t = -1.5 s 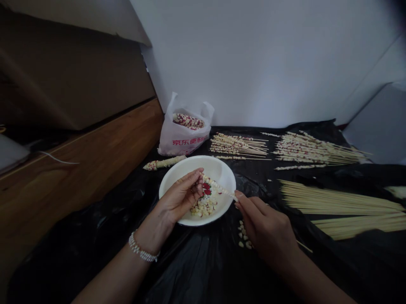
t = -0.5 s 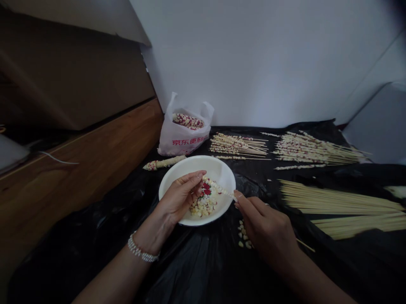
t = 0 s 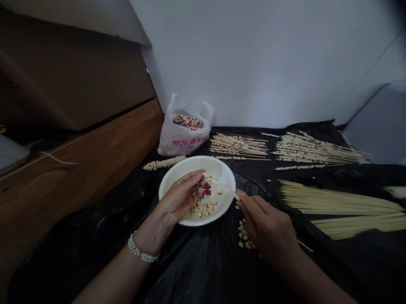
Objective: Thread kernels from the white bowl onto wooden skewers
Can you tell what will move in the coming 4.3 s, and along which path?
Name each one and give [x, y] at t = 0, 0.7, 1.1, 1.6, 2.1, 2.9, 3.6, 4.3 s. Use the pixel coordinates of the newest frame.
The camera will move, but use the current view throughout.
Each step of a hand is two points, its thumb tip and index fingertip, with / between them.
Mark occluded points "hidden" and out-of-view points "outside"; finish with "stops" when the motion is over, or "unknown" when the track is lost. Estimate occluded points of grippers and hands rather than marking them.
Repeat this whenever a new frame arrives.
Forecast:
wooden skewer with kernels: [254, 208] [254, 209] [253, 209] [253, 209] [253, 208] [252, 208] [252, 209] [246, 194]
left hand: [201, 175]/[205, 171] [204, 178]/[204, 171] [200, 174]/[201, 170] [201, 176]/[201, 170] [201, 176]/[202, 171] [201, 175]/[205, 170] [205, 176]/[207, 171] [192, 170]/[192, 164]
right hand: [244, 206]/[236, 192] [243, 206]/[235, 193] [242, 207]/[234, 193] [241, 206]/[235, 193] [241, 206]/[235, 193] [240, 207]/[235, 193] [239, 206]/[234, 193] [255, 201]/[249, 192]

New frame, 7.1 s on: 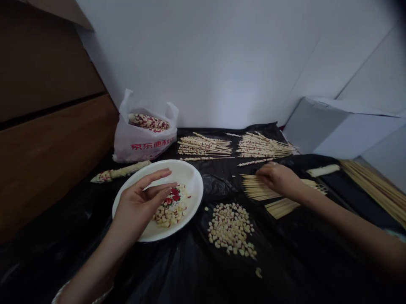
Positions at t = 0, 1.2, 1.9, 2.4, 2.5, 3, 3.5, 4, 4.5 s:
thin wooden skewer: hidden [266, 194] [228, 214] [229, 211] [228, 210] [235, 206] [232, 212] [334, 236] [326, 221]
handful of corn kernels: hidden hidden [166, 222] [171, 215] [171, 214] [149, 193] [144, 196] [150, 197] [149, 197]
left hand: [175, 188]/[170, 172] [167, 187]/[171, 183] [173, 207]/[173, 212] [183, 217]/[179, 225] [183, 217]/[178, 226] [158, 174]/[155, 187] [154, 181]/[150, 180] [157, 183]/[153, 182] [157, 183]/[153, 183]
right hand: [260, 176]/[258, 179] [228, 187]/[223, 186] [193, 222]/[190, 219] [195, 214]/[193, 213] [195, 213]/[192, 211] [198, 214]/[194, 192] [188, 219]/[190, 208] [282, 228]/[283, 222] [275, 200]/[280, 203]

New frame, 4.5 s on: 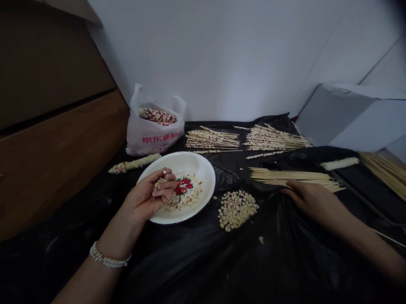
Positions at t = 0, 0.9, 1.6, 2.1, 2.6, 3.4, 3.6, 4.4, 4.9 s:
thin wooden skewer: [339, 213] [284, 187] [271, 177] [239, 187] [239, 195] stops
handful of corn kernels: [161, 185] [166, 181] [172, 186] [169, 192] [172, 188] [171, 191] [170, 193] [169, 200] [169, 201]
left hand: [168, 173]/[164, 172] [174, 169]/[171, 168] [169, 173]/[183, 169] [181, 180]/[189, 168] [171, 174]/[182, 169] [178, 177]/[185, 169] [179, 177]/[187, 169] [183, 177]/[185, 174] [183, 178]/[184, 173]
right hand: [284, 191]/[289, 195] [253, 178]/[256, 181] [244, 171]/[249, 172] [220, 185]/[207, 175] [213, 192]/[203, 182] [214, 191]/[204, 181] [215, 190]/[205, 179] stops

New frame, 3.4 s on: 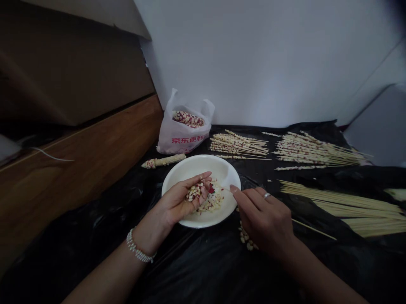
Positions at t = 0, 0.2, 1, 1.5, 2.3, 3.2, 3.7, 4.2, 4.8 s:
thin wooden skewer: [273, 210] [272, 209] [270, 212] [270, 211] [271, 212] [267, 212] [267, 212] stops
handful of corn kernels: [195, 193] [194, 194] [194, 202] stops
left hand: [204, 180]/[210, 172] [205, 180]/[212, 172] [209, 180]/[211, 177] [209, 182]/[210, 176] [208, 181]/[209, 175] [209, 180]/[209, 176] [210, 180]/[209, 177] [211, 181]/[210, 178] [214, 182]/[212, 184]

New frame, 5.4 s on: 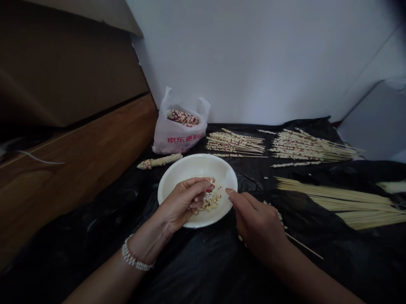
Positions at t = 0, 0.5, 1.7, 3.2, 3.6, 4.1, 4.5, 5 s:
thin wooden skewer: [262, 215] [261, 209] [261, 206] [266, 210] [268, 210] [265, 213] [260, 209] [257, 209]
handful of corn kernels: [192, 203] [189, 189] [191, 198] stops
left hand: [213, 185]/[213, 186] [195, 178]/[200, 172] [201, 176]/[201, 170] [201, 181]/[203, 173] [203, 181]/[204, 175] [206, 183]/[207, 177] [201, 178]/[202, 172] [203, 179]/[203, 174]

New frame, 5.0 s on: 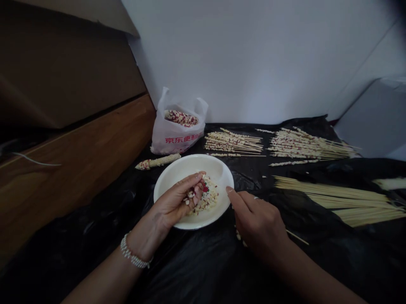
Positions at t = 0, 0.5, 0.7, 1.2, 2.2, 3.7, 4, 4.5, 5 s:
thin wooden skewer: [254, 208] [250, 205] [252, 200] [247, 204] [250, 202] [251, 204] [249, 206] [249, 208] [247, 202]
handful of corn kernels: [190, 198] [197, 201] [192, 192] [185, 191] [184, 191] [185, 191] [186, 192] [189, 199] [190, 189]
left hand: [201, 179]/[201, 173] [211, 185]/[211, 180] [195, 174]/[203, 170] [195, 180]/[198, 169] [191, 173]/[195, 167] [193, 173]/[195, 166] [194, 174]/[197, 167] [200, 177]/[202, 173] [193, 176]/[202, 172]

